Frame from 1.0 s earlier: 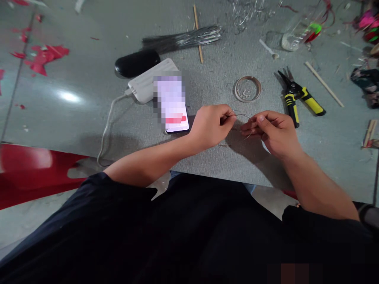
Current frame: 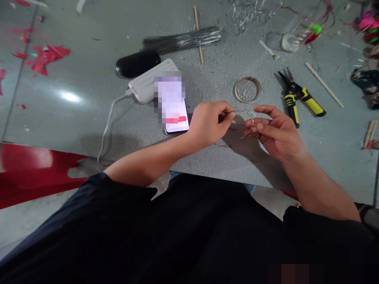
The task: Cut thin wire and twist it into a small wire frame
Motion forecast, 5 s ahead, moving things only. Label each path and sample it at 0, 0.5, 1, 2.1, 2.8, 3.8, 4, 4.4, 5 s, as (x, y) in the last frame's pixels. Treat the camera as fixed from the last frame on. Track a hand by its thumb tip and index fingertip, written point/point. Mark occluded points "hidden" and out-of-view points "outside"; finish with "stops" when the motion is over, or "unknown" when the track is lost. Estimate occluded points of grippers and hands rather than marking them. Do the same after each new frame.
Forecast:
yellow and black pliers: (297, 92) (297, 92) (297, 92) (297, 92) (295, 88) (261, 114) stops
thin wire loop: (242, 126) (240, 127) (238, 131) (238, 135) (235, 124) (228, 125) stops
left hand: (231, 114)/(229, 120) (230, 117)/(230, 123) (237, 124)/(241, 120) (240, 129)/(243, 132) (239, 112)/(237, 117) (234, 111)/(231, 117) (230, 110)/(230, 116) stops
right hand: (252, 127)/(254, 111) (246, 123)/(253, 118) (250, 126)/(243, 123) (242, 129)/(240, 125) (288, 106)/(311, 81) (265, 120)/(263, 107) stops

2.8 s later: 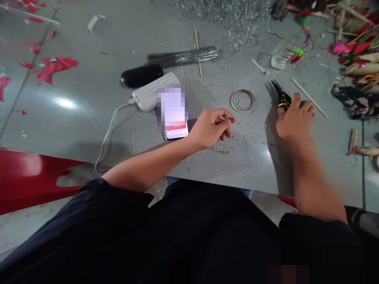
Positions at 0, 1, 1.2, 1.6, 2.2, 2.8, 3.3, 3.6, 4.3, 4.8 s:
yellow and black pliers: (284, 100) (255, 122) (255, 122) (254, 122) (254, 122) (271, 108) (274, 107) (271, 107) (266, 110) (265, 111)
thin wire loop: (232, 132) (225, 132) (224, 131) (223, 130) (224, 130) (223, 144) stops
left hand: (235, 120)/(233, 125) (231, 119)/(228, 125) (227, 119)/(227, 124) (224, 118)/(226, 124) (225, 118)/(226, 124) (231, 130)/(234, 129) (228, 134)/(238, 128) (224, 126)/(235, 120) (223, 128)/(236, 123) (225, 121)/(230, 124)
right hand: (279, 115)/(298, 94) (260, 128)/(257, 116) (259, 126)/(257, 116) (258, 127)/(255, 116) (258, 127)/(255, 117) (266, 118)/(271, 98) (264, 114)/(273, 96) (266, 115)/(272, 101) (260, 115)/(265, 101) (258, 118)/(263, 100)

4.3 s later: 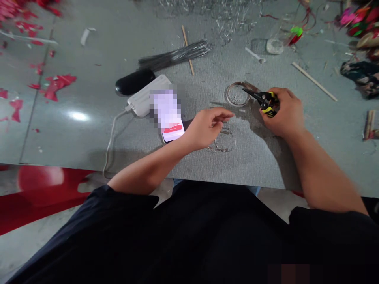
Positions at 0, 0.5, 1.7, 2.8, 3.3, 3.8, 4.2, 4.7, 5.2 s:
yellow and black pliers: (265, 100) (264, 101) (255, 113) (255, 112) (253, 114) (253, 117) (253, 119) (253, 123) (253, 133)
short straight thin wire: hidden hidden (228, 110) (219, 121) (225, 111) (226, 112) (225, 110) (225, 111) (228, 120)
left hand: (220, 125)/(233, 118) (222, 117)/(227, 119) (221, 109)/(226, 115) (215, 125)/(213, 125) (225, 107)/(221, 118) (224, 109)/(225, 117) (223, 109)/(226, 116) (225, 110)/(223, 119) (229, 123)/(225, 127)
right hand: (259, 106)/(263, 91) (258, 110)/(262, 90) (250, 126)/(251, 103) (247, 119)/(248, 101) (245, 125)/(248, 106) (247, 129)/(246, 109) (248, 130)/(245, 114) (247, 133)/(245, 123) unknown

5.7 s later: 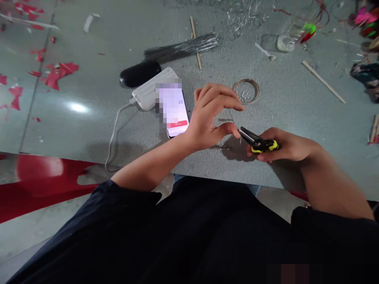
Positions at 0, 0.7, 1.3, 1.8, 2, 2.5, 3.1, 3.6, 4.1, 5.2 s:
yellow and black pliers: (261, 144) (262, 140) (258, 136) (262, 122) (276, 109) (276, 110) (277, 113) (275, 112) (268, 119) (258, 126)
short straight thin wire: (239, 133) (250, 103) (261, 94) (242, 76) (235, 98) (230, 99) (230, 97) (228, 95) (237, 113) (233, 110)
left hand: (248, 130)/(235, 110) (245, 125)/(231, 124) (240, 117)/(233, 122) (228, 98)/(222, 106) (230, 101)/(223, 109) (226, 101)/(217, 113) (223, 97)/(212, 109) (221, 92)/(210, 109) (237, 112)/(231, 121) (238, 110)/(227, 121)
right hand: (255, 163)/(249, 157) (253, 157)/(250, 152) (249, 153)/(249, 148) (250, 138)/(253, 131) (258, 122)/(264, 114) (257, 120)/(264, 110) (261, 120)/(266, 111) (259, 119)/(264, 111) (255, 129)/(260, 120) (250, 137)/(251, 125)

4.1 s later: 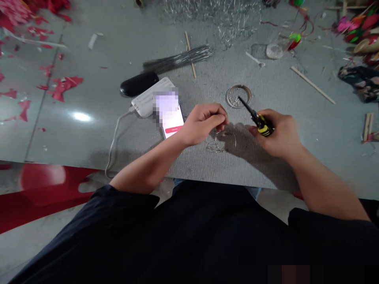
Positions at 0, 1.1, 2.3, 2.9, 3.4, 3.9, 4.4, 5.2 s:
yellow and black pliers: (260, 121) (252, 128) (250, 129) (250, 129) (247, 128) (246, 127) (246, 128) (249, 129)
short straight thin wire: (229, 117) (226, 114) (224, 114) (223, 114) (221, 119) (220, 120) (219, 122) (222, 117)
left hand: (228, 116)/(223, 125) (229, 114)/(220, 125) (229, 115)/(220, 123) (225, 117)/(222, 124) (221, 120)/(226, 123) stops
right hand: (249, 131)/(253, 122) (244, 139)/(245, 128) (243, 140)/(244, 129) (242, 140)/(244, 129) (244, 139)/(243, 124) stops

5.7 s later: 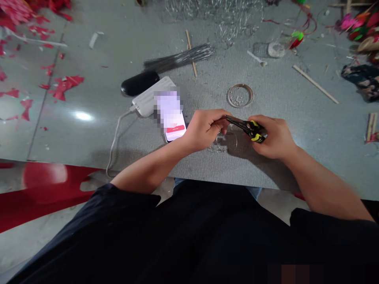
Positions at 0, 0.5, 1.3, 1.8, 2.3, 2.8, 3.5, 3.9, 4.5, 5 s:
yellow and black pliers: (253, 129) (254, 129) (254, 131) (256, 129) (251, 132) (249, 142) (247, 159) (248, 148) (245, 156) (245, 163)
short straight thin wire: (226, 118) (226, 119) (229, 108) (229, 104) (226, 110) (224, 119) (224, 137) (228, 125) (222, 130) (222, 144)
left hand: (227, 119)/(231, 127) (227, 121)/(233, 127) (230, 104)/(226, 117) (226, 100)/(225, 113) (230, 115)/(226, 115) (226, 131)/(226, 123) (228, 138)/(218, 125) (228, 142)/(229, 130) (224, 144)/(218, 119) (219, 149)/(212, 131)
right hand: (246, 141)/(243, 128) (248, 141)/(245, 128) (239, 141)/(246, 136) (242, 140)/(247, 134) (239, 143)/(245, 136) (240, 162)/(244, 153) (257, 184)/(246, 177) (242, 171)/(242, 162) (256, 179)/(244, 177) (265, 190)/(248, 184)

